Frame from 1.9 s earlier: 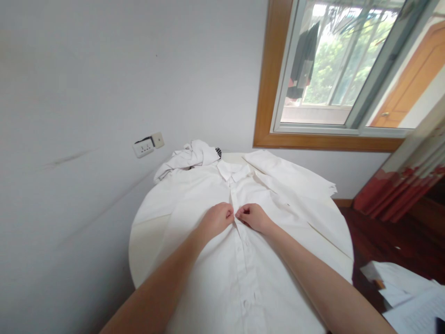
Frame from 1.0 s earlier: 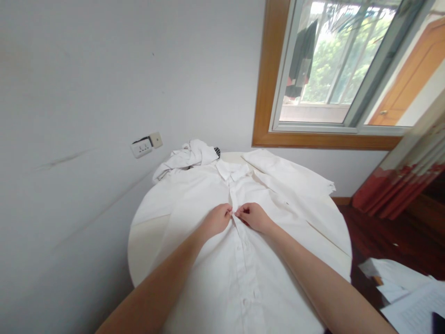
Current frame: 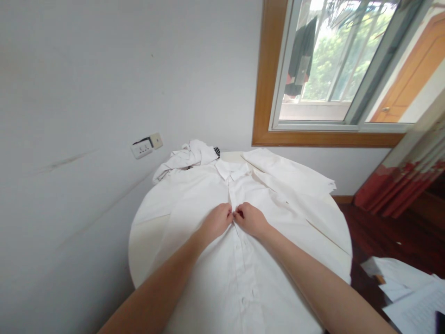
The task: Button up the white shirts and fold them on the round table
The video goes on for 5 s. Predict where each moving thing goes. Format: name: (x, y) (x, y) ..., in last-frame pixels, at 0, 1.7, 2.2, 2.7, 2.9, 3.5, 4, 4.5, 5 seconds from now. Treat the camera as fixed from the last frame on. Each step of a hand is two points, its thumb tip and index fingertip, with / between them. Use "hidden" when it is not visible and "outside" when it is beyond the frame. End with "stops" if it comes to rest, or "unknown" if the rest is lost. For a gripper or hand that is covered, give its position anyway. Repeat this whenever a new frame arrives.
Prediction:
white button-up shirt: (237, 232) (234, 222) (233, 222) (233, 196) (234, 202) stops
left hand: (230, 214)/(231, 218) (206, 174)/(207, 170) (201, 168)/(200, 168) unknown
right hand: (236, 213)/(237, 216) (247, 176)/(246, 171) (250, 171)/(247, 172) (255, 122)/(252, 122) (250, 142)/(248, 139) (243, 195)/(237, 195) (243, 202)/(240, 203) (238, 207)/(241, 202) (236, 206)/(240, 202)

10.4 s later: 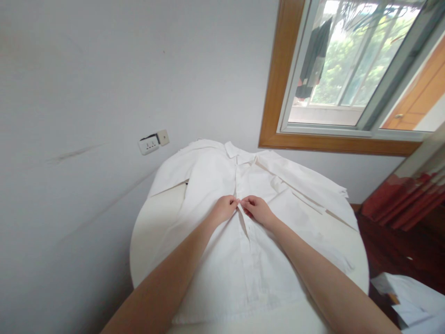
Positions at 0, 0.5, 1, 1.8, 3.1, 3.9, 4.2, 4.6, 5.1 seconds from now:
left hand: (239, 200)/(236, 209) (239, 203)/(236, 210) (237, 205)/(236, 211) (239, 205)/(239, 209) (240, 239)/(243, 234) (246, 237)/(244, 232) stops
right hand: (241, 202)/(243, 207) (241, 204)/(242, 206) (241, 206)/(241, 207) (240, 204)/(241, 208) (252, 230)/(255, 233) (253, 228)/(255, 225) (255, 231)/(254, 233) (257, 228)/(258, 231) (255, 239)/(259, 236)

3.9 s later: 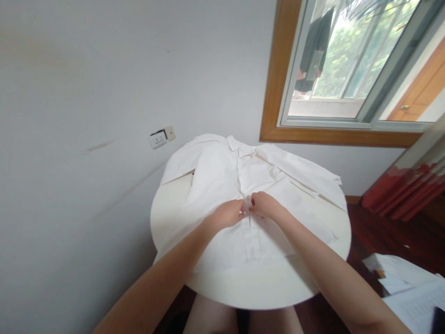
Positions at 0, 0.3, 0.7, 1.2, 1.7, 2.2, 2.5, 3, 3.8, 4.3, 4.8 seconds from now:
left hand: (245, 215)/(244, 212) (245, 215)/(243, 213) (245, 214)/(243, 214) (245, 213)/(242, 214) (243, 213)/(242, 217) (245, 210)/(242, 216) (246, 210)/(242, 216) (244, 209)/(241, 216) (244, 209)/(241, 216) (243, 208)/(240, 216) (245, 205)/(241, 214)
right hand: (252, 208)/(253, 207) (253, 210)/(253, 212) (254, 207)/(256, 210) (253, 216)/(256, 214) (249, 208)/(254, 214) (251, 213)/(254, 216) (251, 212)/(249, 213) (250, 214)/(247, 219) (247, 212)/(244, 213) (243, 211)/(243, 212) (243, 211)/(243, 212)

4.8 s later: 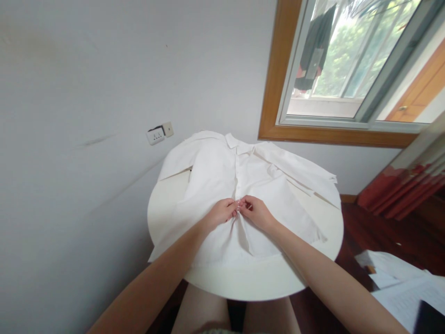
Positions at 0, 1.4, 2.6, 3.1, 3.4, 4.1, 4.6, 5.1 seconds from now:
white button-up shirt: (238, 191) (238, 191) (238, 190) (238, 192) (238, 191) (237, 196) (238, 198) (236, 200)
left hand: (241, 202)/(237, 211) (239, 204)/(237, 213) (237, 211)/(236, 214) (224, 193)/(224, 193) (194, 191)/(185, 190) (180, 198)/(173, 198) (174, 213)/(174, 204) (232, 207)/(231, 195)
right hand: (239, 207)/(239, 208) (239, 202)/(240, 211) (239, 202)/(242, 214) (266, 191)/(266, 189) (285, 186)/(292, 190) (291, 196)/(298, 200) (305, 214)/(308, 216) (251, 201)/(254, 190)

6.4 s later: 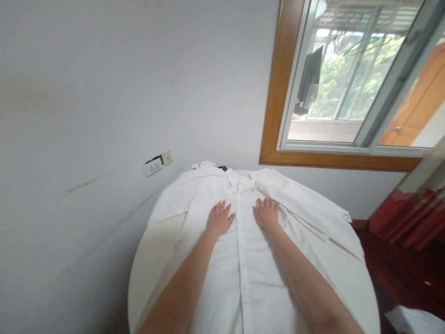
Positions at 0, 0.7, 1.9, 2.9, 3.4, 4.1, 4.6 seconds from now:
white button-up shirt: (240, 241) (240, 241) (240, 241) (240, 241) (241, 242) (240, 246) (242, 253)
left hand: (234, 214)/(230, 205) (241, 221)/(240, 210) (242, 221)/(241, 209) (242, 221)/(241, 209) (242, 220)/(241, 209) (243, 220)/(242, 208) (262, 244)/(261, 231)
right hand: (253, 209)/(257, 200) (253, 191)/(256, 184) (252, 193)/(254, 188) (291, 194)/(289, 186) (319, 201)/(316, 201) (358, 225)/(355, 226) (314, 189)/(319, 199)

